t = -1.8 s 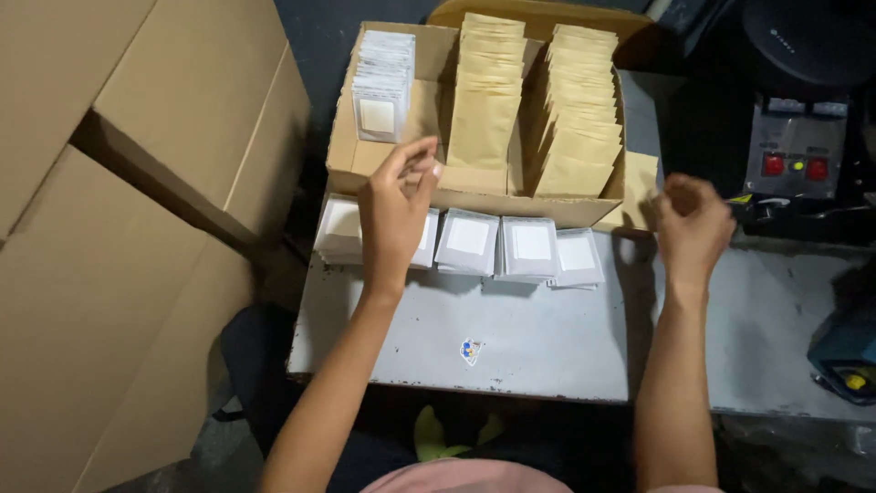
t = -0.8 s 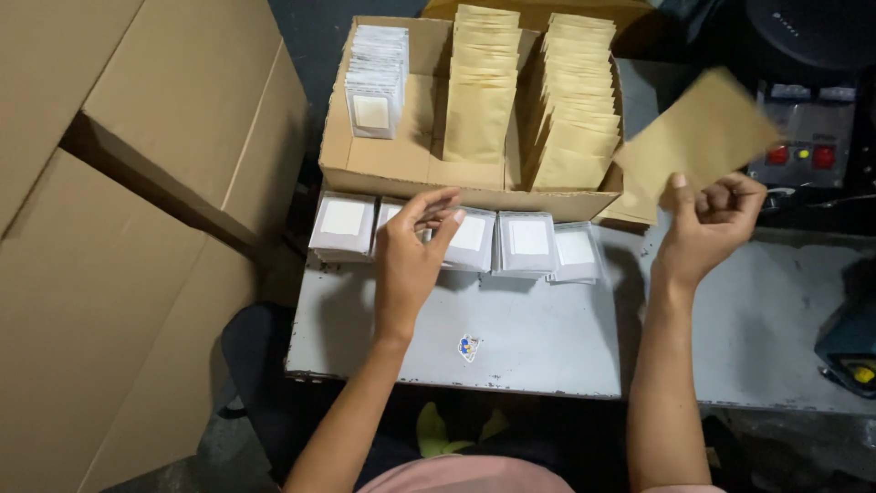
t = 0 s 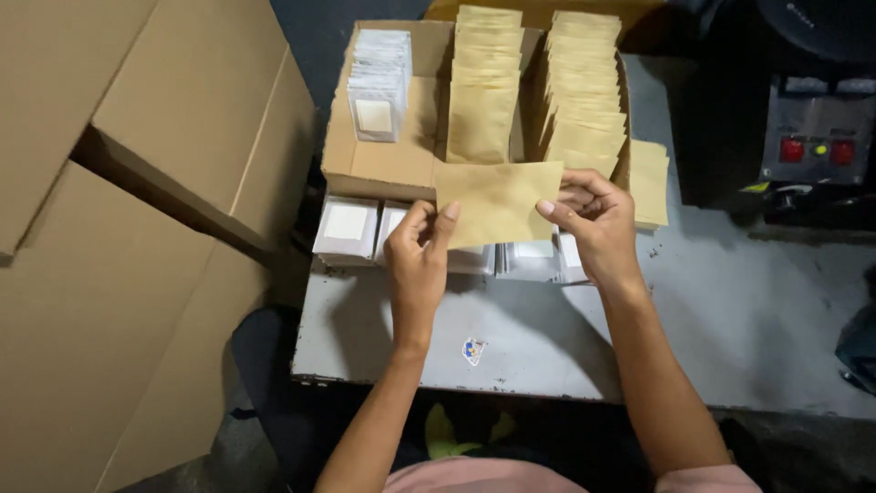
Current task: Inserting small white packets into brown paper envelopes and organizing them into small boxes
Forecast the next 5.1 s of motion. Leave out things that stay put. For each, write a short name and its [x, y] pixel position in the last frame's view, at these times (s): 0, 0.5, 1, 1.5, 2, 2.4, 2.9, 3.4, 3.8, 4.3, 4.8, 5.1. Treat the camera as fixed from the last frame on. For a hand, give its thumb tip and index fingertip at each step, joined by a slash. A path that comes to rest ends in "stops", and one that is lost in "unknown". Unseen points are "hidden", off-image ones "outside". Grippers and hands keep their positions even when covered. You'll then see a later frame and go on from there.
brown paper envelope: [498, 203] [489, 211] [502, 220] [506, 249] [534, 267] [528, 262] [498, 229] [489, 219] [479, 219] [478, 221] [489, 223] [492, 219]
left hand: [445, 209]/[446, 232] [460, 221]/[428, 182] [449, 219]/[452, 210] [476, 233]/[470, 230] [487, 249]/[469, 213] [456, 237]/[456, 217] [466, 243]/[456, 235] [445, 233]/[397, 189] [430, 226]/[399, 196] [428, 226]/[399, 200] [439, 222]/[422, 201] [443, 214]/[433, 204]
right hand: [541, 206]/[555, 176] [555, 206]/[565, 168] [538, 211]/[562, 167] [554, 211]/[524, 199] [561, 244]/[560, 238] [559, 236]/[564, 240] [541, 244]/[550, 205] [552, 219]/[542, 220] [526, 224]/[554, 192] [523, 227]/[545, 201] [530, 217]/[539, 219] [531, 220]/[536, 221]

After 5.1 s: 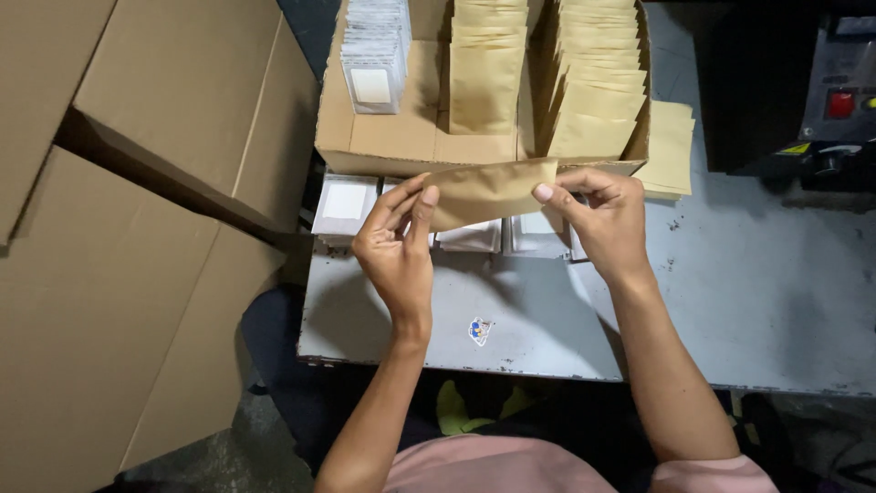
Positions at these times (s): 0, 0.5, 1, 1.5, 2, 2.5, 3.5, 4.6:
brown paper envelope: [490, 194] [505, 197] [527, 180] [505, 182] [441, 230] [404, 233] [428, 221] [436, 226]
small white packet: [578, 238] [578, 238] [578, 238] [578, 238] [578, 238] [578, 238] [638, 237] [532, 258]
left hand: [435, 190]/[424, 179] [439, 184]/[437, 176] [470, 206]/[453, 172] [412, 194]/[405, 172] [452, 246]/[386, 186] [400, 233]/[353, 189] [418, 216]/[388, 178] [429, 217]/[397, 188]
right hand: [534, 194]/[539, 194] [569, 189]/[557, 191] [586, 176]/[564, 164] [559, 192]/[543, 180] [463, 291]/[467, 239] [594, 238]/[616, 220] [643, 264]/[691, 232] [525, 259]/[535, 257]

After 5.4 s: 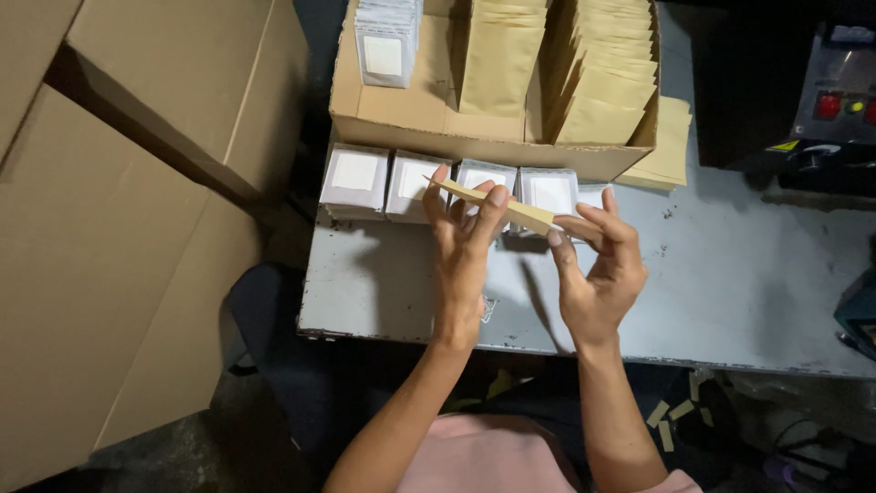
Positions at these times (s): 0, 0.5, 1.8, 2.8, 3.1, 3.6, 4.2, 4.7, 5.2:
brown paper envelope: [495, 204] [519, 210] [498, 219] [500, 84] [500, 89] [505, 73] stops
brown paper envelope: [664, 144] [664, 144] [664, 144] [664, 144] [664, 144] [664, 144] [664, 144] [669, 136] [702, 124]
left hand: [512, 180]/[439, 169] [510, 201]/[466, 169] [467, 175]/[469, 172] [475, 47]/[480, 37] [456, 60]/[473, 39] [460, 57]/[467, 15] [453, 103]/[454, 87] [480, 161]/[483, 154] [503, 170]/[505, 162]
right hand: [551, 228]/[578, 207] [556, 236]/[587, 192] [525, 268]/[523, 245] [551, 55]/[555, 52] [545, 59]/[548, 47] [559, 69]/[564, 20] [693, 138]/[711, 116] [652, 163]/[698, 139] [703, 142]/[707, 153]

